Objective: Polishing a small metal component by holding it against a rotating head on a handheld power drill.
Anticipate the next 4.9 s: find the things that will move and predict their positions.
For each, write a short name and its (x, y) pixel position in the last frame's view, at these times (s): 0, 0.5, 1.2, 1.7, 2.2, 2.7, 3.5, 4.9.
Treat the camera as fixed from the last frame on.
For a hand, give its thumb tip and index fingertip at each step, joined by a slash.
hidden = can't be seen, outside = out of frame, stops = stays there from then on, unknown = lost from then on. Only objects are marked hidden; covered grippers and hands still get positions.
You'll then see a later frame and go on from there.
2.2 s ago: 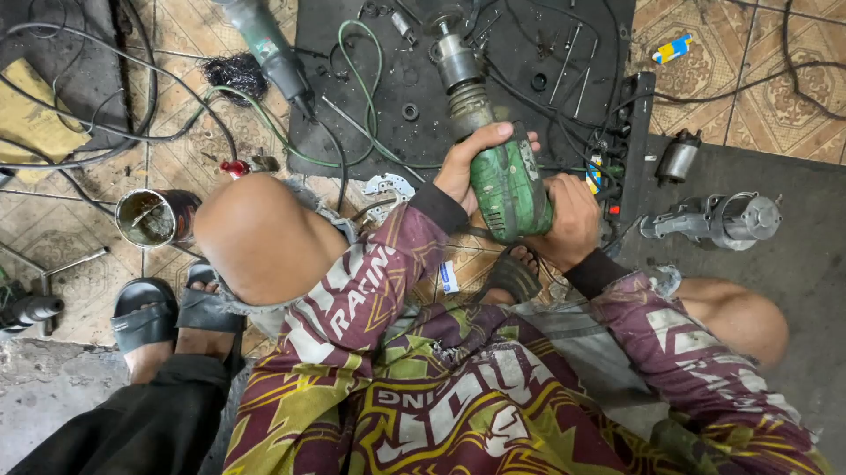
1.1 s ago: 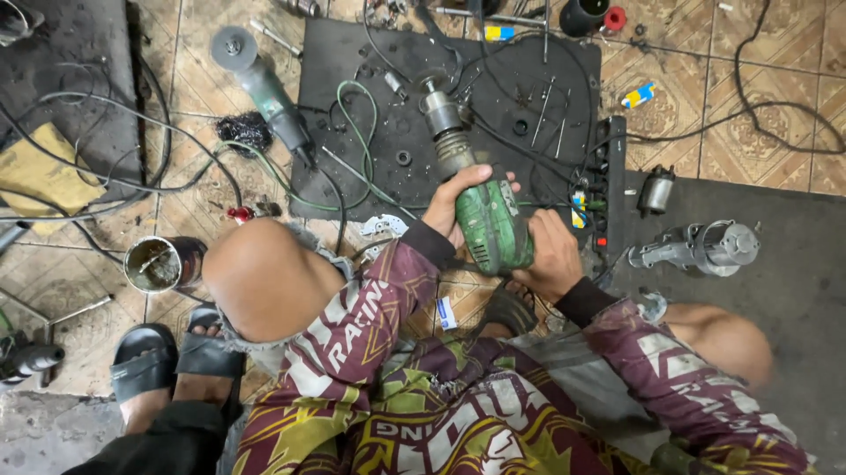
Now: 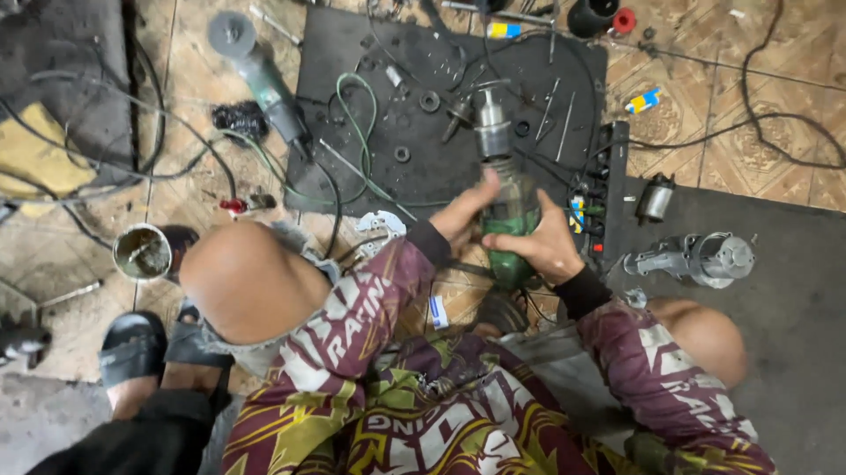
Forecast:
green power drill with wire wheel: (506, 211) (511, 232) (527, 236) (524, 267) (527, 296) (521, 300) (516, 306) (524, 304)
small silver metal cylinder: (395, 78) (395, 78) (405, 69) (433, 171) (433, 213) (430, 216) (413, 220) (427, 222)
left hand: (499, 160)/(516, 180) (407, 119)/(396, 113) (412, 76)/(403, 85) (432, 161)/(443, 131) (436, 195)/(454, 170) (435, 202)/(452, 185) (437, 212)/(443, 184) (444, 223)/(448, 196)
right hand: (470, 244)/(502, 207) (492, 269)/(525, 225) (506, 281)/(538, 225) (514, 307)/(540, 243) (508, 328)/(545, 272) stops

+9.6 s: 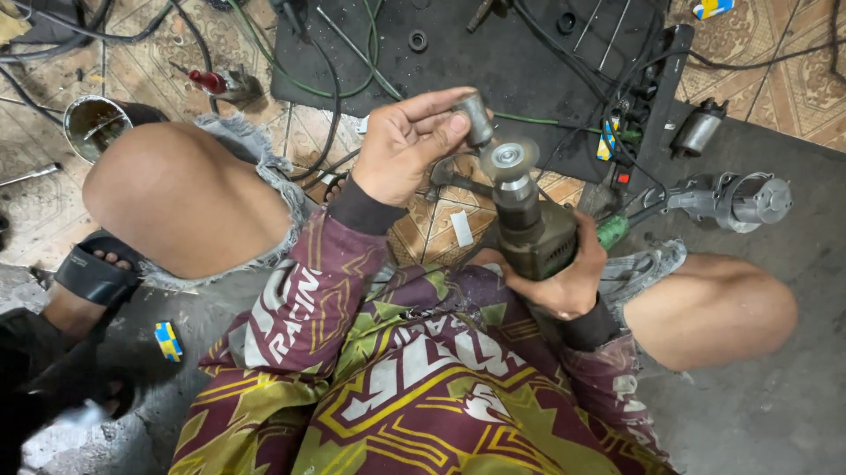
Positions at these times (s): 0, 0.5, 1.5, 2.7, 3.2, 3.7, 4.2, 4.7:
green power drill with wire wheel: (534, 237) (533, 237) (531, 235) (527, 229) (527, 226) (554, 211) (566, 190) (560, 193)
small silver metal cylinder: (476, 120) (475, 122) (473, 119) (477, 113) (477, 107) (484, 63) (493, 46) (509, 57)
left hand: (462, 130)/(470, 94) (463, 131)/(471, 100) (468, 118)/(467, 91) (473, 111)/(472, 88) (473, 103)/(472, 80) (473, 61)/(484, 30) (490, 34)/(491, 16) (510, 47)/(508, 24)
right hand: (508, 268)/(562, 211) (505, 266)/(562, 210) (495, 256)/(555, 205) (495, 242)/(543, 210) (489, 256)/(551, 196) (518, 244)/(589, 169) (542, 226)/(604, 158) (525, 222)/(594, 160)

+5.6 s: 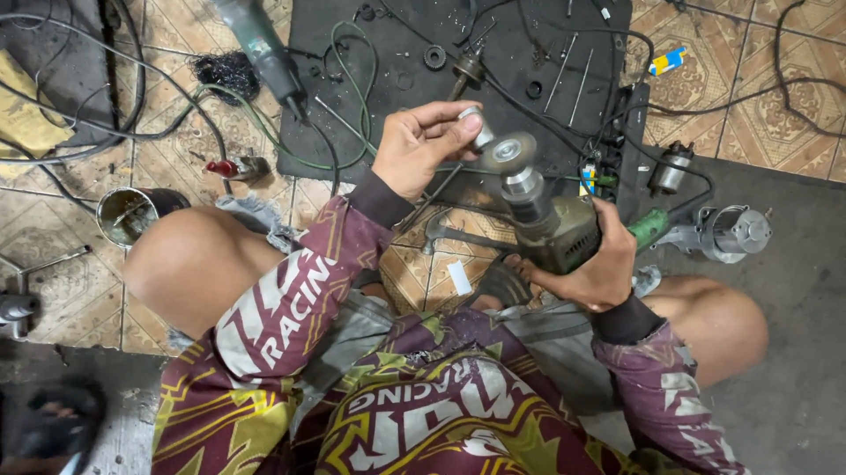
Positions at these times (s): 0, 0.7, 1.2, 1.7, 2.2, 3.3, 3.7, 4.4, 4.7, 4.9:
left hand: (477, 120)/(475, 105) (474, 121)/(471, 109) (476, 124)/(473, 109) (479, 124)/(479, 102) (477, 108)/(478, 84) (480, 106)/(484, 84) (476, 114)/(481, 92) stops
right hand: (519, 261)/(572, 199) (526, 259)/(572, 196) (530, 259)/(578, 196) (520, 250)/(572, 191) (527, 272)/(579, 196) (536, 272)/(580, 196) (529, 269)/(581, 197) (521, 255)/(579, 193) (518, 258)/(576, 193) (521, 245)/(563, 199)

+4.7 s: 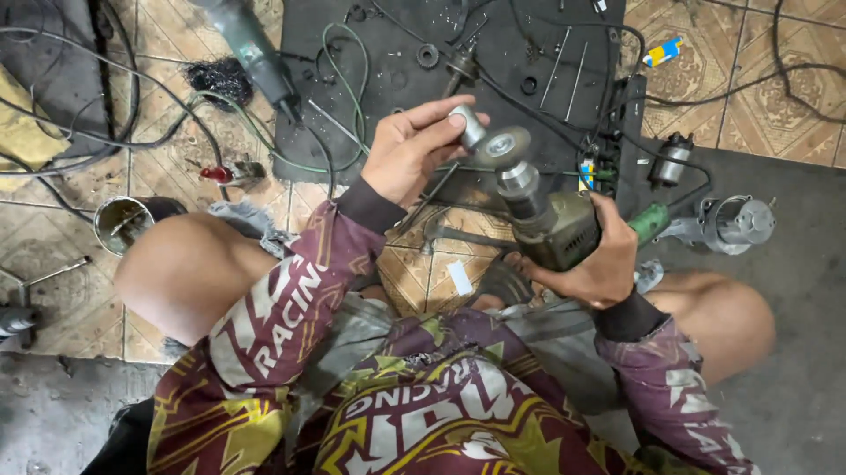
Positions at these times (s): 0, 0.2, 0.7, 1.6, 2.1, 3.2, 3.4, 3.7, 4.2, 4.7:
small silver metal cylinder: (467, 127) (467, 125) (465, 127) (473, 132) (475, 131) (471, 144) (470, 139) stops
left hand: (464, 119)/(470, 98) (462, 118)/(469, 96) (467, 120)/(468, 95) (476, 129)/(470, 106) (478, 128)/(475, 105) (469, 121)/(480, 104) (464, 119)/(478, 99) (469, 124)/(483, 107) (456, 110)/(471, 91) (465, 116)/(475, 99)
right hand: (516, 258)/(572, 192) (518, 246)/(559, 198) (516, 260)/(566, 201) (520, 256)/(577, 193) (505, 245)/(567, 193) (518, 262)/(572, 195) (523, 257)/(582, 191) (518, 258)/(574, 191) stops

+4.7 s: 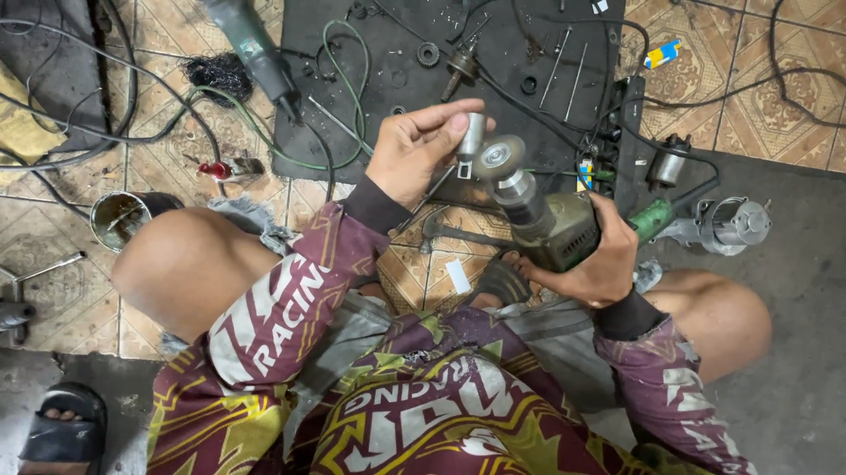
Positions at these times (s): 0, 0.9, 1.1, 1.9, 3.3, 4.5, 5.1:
left hand: (469, 115)/(479, 98) (460, 107)/(473, 91) (460, 109)/(473, 91) (452, 117)/(468, 90) (453, 121)/(470, 94) (465, 117)/(478, 94) (474, 124)/(478, 92)

